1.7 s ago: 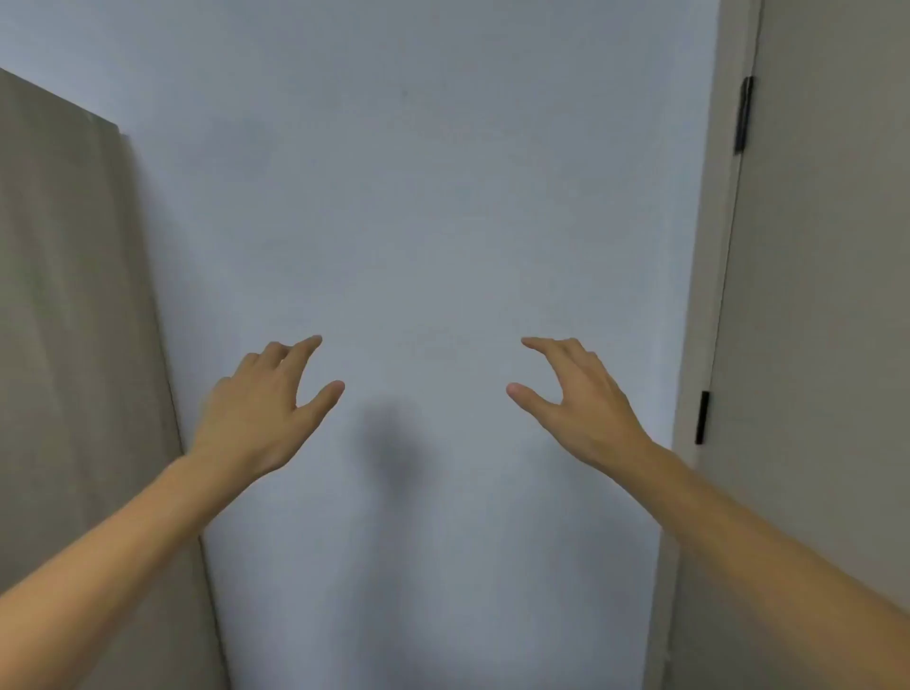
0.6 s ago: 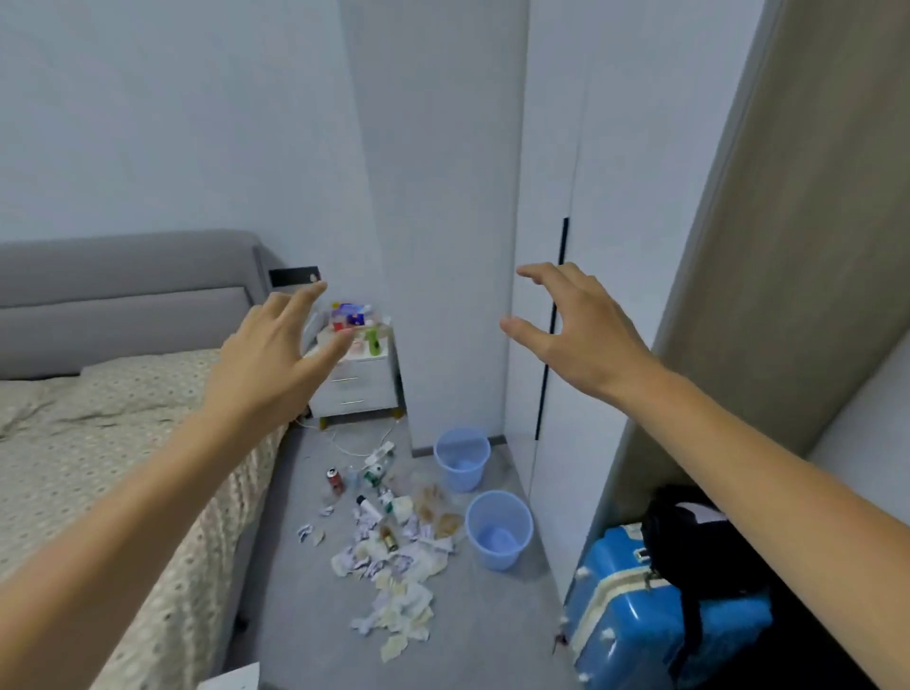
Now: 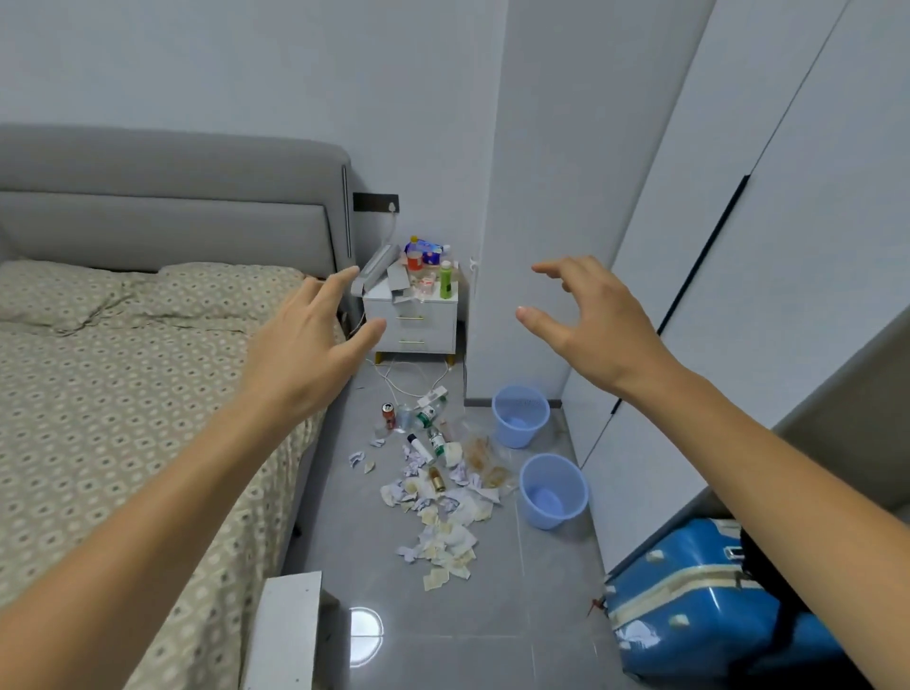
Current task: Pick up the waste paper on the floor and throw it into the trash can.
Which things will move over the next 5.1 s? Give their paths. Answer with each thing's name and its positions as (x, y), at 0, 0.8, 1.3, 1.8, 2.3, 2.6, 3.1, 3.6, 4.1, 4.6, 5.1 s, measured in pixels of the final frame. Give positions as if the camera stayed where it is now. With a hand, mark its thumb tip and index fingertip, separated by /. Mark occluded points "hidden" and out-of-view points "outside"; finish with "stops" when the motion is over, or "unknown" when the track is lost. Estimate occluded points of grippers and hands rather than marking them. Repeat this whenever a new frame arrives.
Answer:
crumpled printed paper: hidden hidden (430, 511) (430, 511) (429, 524) (429, 524) (442, 487) (519, 473) hidden hidden hidden
small crumpled paper ball: hidden (449, 500) (449, 500) (449, 500) (448, 515) (450, 515) (458, 487) (550, 477) hidden hidden hidden
left hand: (383, 314)/(354, 263) (429, 377)/(413, 358) (431, 450)/(422, 437) (435, 495)/(428, 485) (430, 539)/(429, 527) (427, 535)/(426, 529) (436, 495)/(435, 489) (523, 472)/(525, 466) (504, 474)/(503, 463) (426, 528)/(422, 522) (412, 572)/(409, 562)
right hand: (519, 304)/(535, 267) (488, 367)/(491, 358) (459, 453)/(460, 444) (447, 489)/(447, 481) (452, 518)/(447, 513) (450, 518)/(447, 512) (455, 491)/(454, 485) (547, 481)/(549, 474) (520, 479)/(523, 473) (481, 527)/(476, 515) (486, 535)/(483, 532)

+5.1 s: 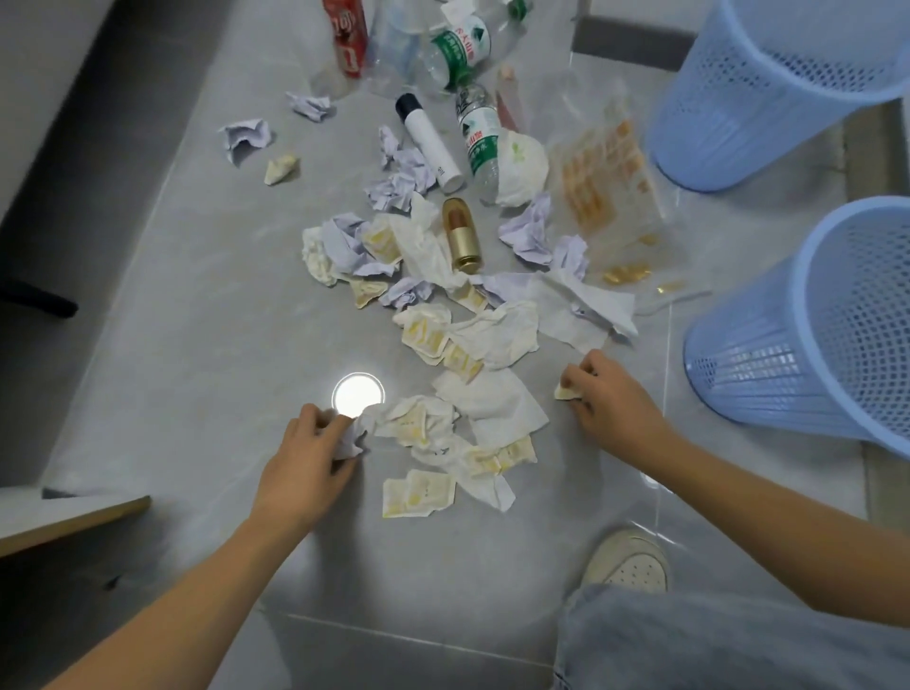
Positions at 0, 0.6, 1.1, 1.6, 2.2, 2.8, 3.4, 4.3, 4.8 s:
small lavender paper scrap: (350, 440) (742, 237) (897, 327) (897, 327) (897, 327) (897, 327) (897, 327) hidden hidden
small yellowish tissue wad: (567, 391) (886, 231) outside outside outside outside outside hidden hidden
bunch of yellow-stained white tissues: (491, 403) (491, 403) (491, 403) (491, 403) (485, 395) (506, 328) outside (864, 352) (864, 352)
left hand: (354, 457)/(351, 431) (729, 275)/(732, 235) (907, 302)/outside (447, 363)/(436, 329) (427, 442)/(421, 404) (445, 332)/(448, 321) outside (571, 284)/(568, 268) (441, 531)/(436, 482)
right hand: (578, 399)/(572, 388) (861, 248)/(877, 235) outside (528, 363)/(523, 330) (481, 367)/(471, 342) (555, 313)/(553, 306) outside (661, 317)/(658, 304) (511, 475)/(499, 445)

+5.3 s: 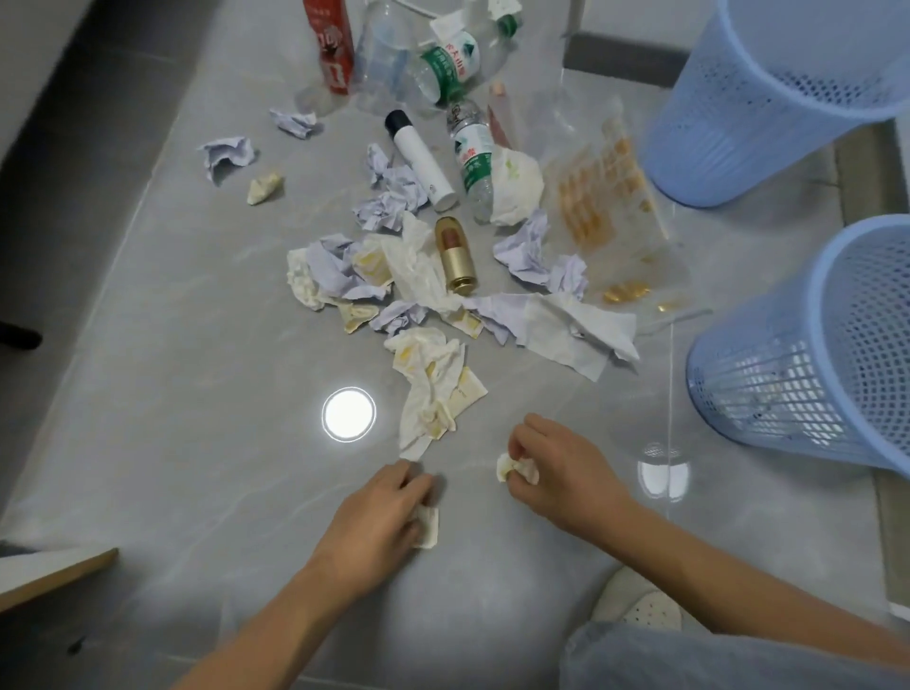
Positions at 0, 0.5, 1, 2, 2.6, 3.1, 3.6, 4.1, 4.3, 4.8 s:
folded stained tissue piece: (425, 525) (439, 535) (432, 543) hidden hidden hidden hidden hidden hidden hidden
small stained tissue square: (515, 468) (527, 471) (503, 503) hidden hidden hidden hidden hidden hidden hidden
crumpled yellow-stained tissue: (432, 384) (432, 384) (432, 384) hidden (430, 387) (449, 393) (579, 325) outside (852, 366) (852, 366)
long white tissue: (580, 333) (580, 333) (580, 333) (580, 333) (580, 333) (580, 333) (580, 333) (580, 333) (580, 333) (556, 329)
left hand: (415, 530)/(421, 510) (410, 545)/(423, 531) (400, 567)/(429, 532) outside (452, 444)/(413, 383) (436, 418)/(431, 407) (544, 338)/(567, 323) outside (765, 351)/(759, 344) (459, 323)/(454, 257)
right hand: (512, 478)/(521, 462) (523, 482)/(534, 467) (495, 509)/(504, 492) outside (464, 410)/(420, 354) (453, 400)/(447, 382) (595, 337)/(607, 321) outside outside (559, 354)/(553, 290)

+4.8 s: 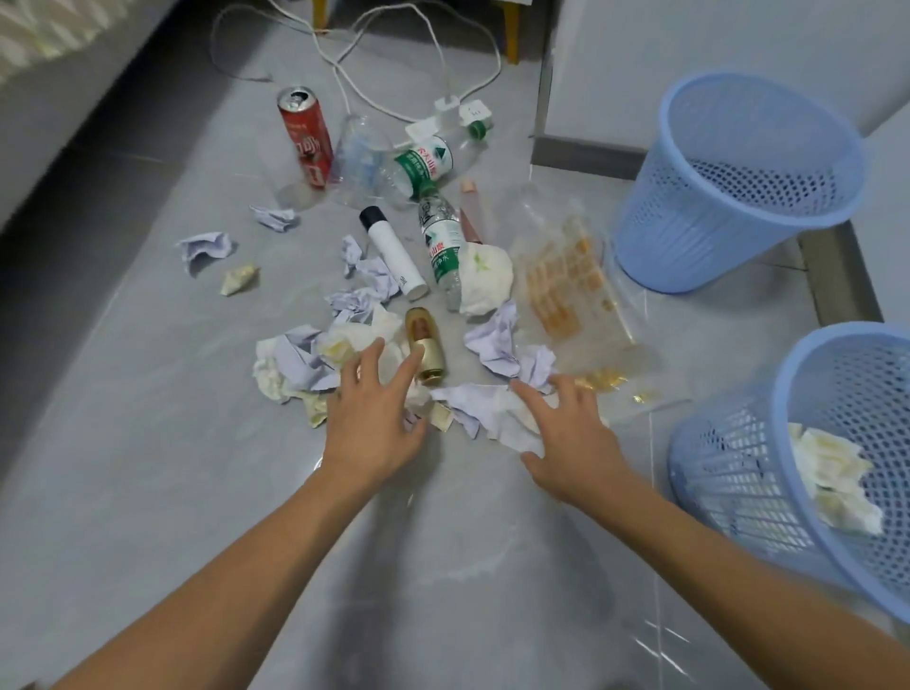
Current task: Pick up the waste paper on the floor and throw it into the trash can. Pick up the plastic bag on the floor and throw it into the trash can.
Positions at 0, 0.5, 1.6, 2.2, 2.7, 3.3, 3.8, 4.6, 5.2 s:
long white tissue: (523, 424) (512, 436) outside (845, 483) hidden hidden hidden hidden hidden
bunch of stained tissue and lavender paper: (346, 351) (363, 387) (332, 377) (332, 377) (362, 390) (342, 417) (567, 337) (856, 486) (841, 466)
lavender paper with stained scrap: (469, 407) (469, 407) (469, 407) (469, 407) (438, 439) (460, 440) (849, 412) (885, 548) (885, 548)
left hand: (421, 421)/(416, 354) (379, 449)/(384, 444) outside (410, 394)/(405, 378) (379, 453)/(360, 414) (321, 464)/(318, 469) (576, 403)/(599, 401) (897, 455)/outside (531, 306)/(530, 308)
right hand: (527, 452)/(517, 385) (537, 447)/(526, 437) outside (496, 386)/(486, 367) (433, 475)/(417, 424) (461, 453)/(452, 448) (849, 409)/(884, 419) outside (616, 321)/(609, 337)

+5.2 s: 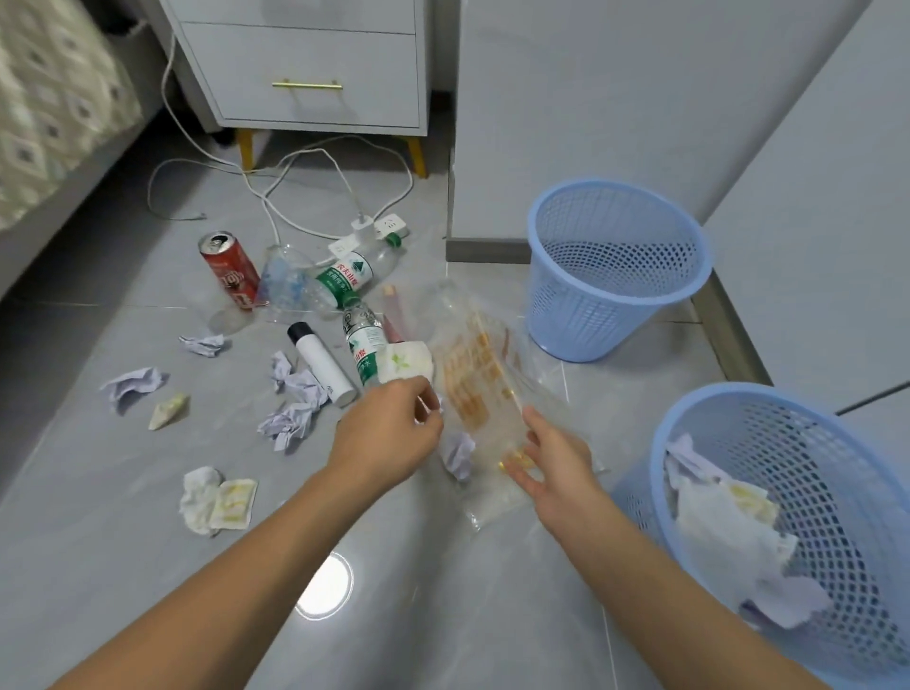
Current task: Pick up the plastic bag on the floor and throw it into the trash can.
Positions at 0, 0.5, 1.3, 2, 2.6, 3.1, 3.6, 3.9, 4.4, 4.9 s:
clear plastic bag with orange print: (481, 373) (468, 367) (370, 430) (398, 476) (401, 534) (554, 531) (867, 512) (707, 526) (703, 533) (726, 527)
left hand: (433, 411)/(433, 412) (397, 308)/(377, 292) (255, 421)/(247, 359) (319, 471)/(324, 446) (312, 453)/(339, 480) (533, 455)/(522, 469) (740, 437)/(751, 426) (716, 496)/(733, 477) (707, 525)/(720, 446) (615, 489)/(625, 450)
right hand: (519, 409)/(520, 422) (540, 382)/(533, 404) (429, 422)/(459, 346) (411, 465)/(415, 447) (498, 440)/(435, 484) (591, 534)/(593, 522) outside (728, 523)/(731, 517) (692, 551)/(669, 540) (768, 435)/(739, 433)

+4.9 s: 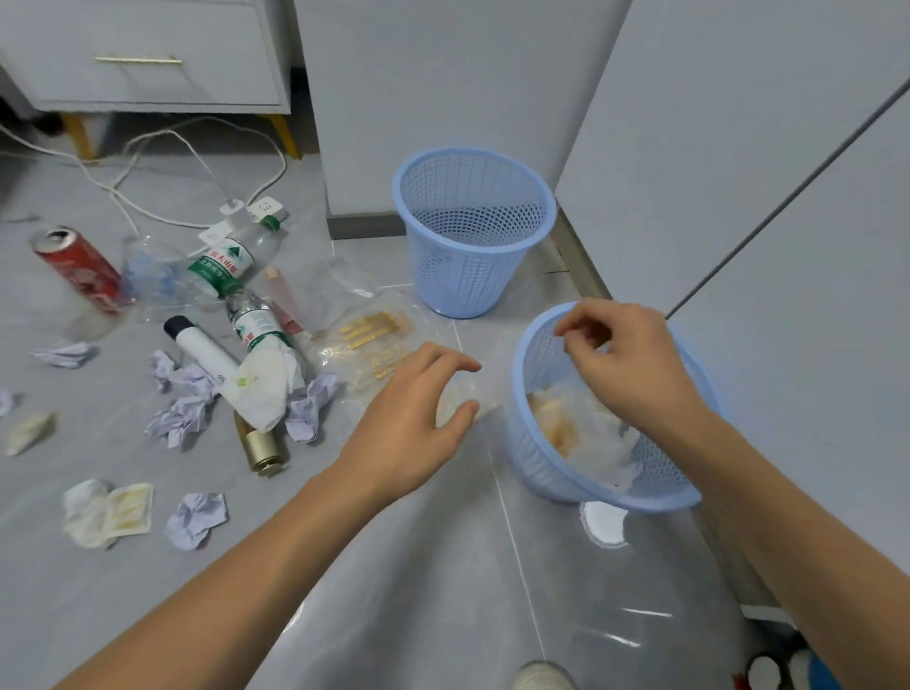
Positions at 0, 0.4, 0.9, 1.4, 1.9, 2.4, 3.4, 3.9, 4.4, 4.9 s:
clear plastic bag with orange print: (373, 351) (373, 351) (373, 351) (373, 351) (373, 351) (373, 351) (383, 436) (395, 504) (299, 422) (225, 458)
crumpled lavender paper ball: (387, 423) (380, 426) (339, 399) (323, 405) (652, 326) hidden hidden hidden hidden hidden
crumpled lavender paper: (310, 407) (310, 407) (310, 407) (305, 416) (603, 315) (615, 362) (634, 436) (634, 436) (634, 436) hidden
crumpled lavender paper piece: (196, 519) (196, 519) (191, 519) (201, 509) (548, 322) (554, 413) hidden hidden hidden hidden
left hand: (473, 401)/(478, 368) (322, 502)/(325, 472) (197, 545)/(175, 505) (198, 514)/(205, 503) (551, 327)/(560, 313) (466, 369)/(463, 363) (323, 571)/(343, 532) (311, 492)/(320, 491) (178, 443)/(202, 420) (131, 429)/(127, 381)
right hand: (581, 335)/(559, 337) (382, 451)/(373, 425) (337, 410)/(329, 395) (326, 417)/(320, 404) (625, 336)/(648, 323) (588, 364)/(591, 333) (404, 427)/(423, 375) (460, 462)/(456, 444) (383, 400)/(365, 385) (323, 428)/(299, 394)

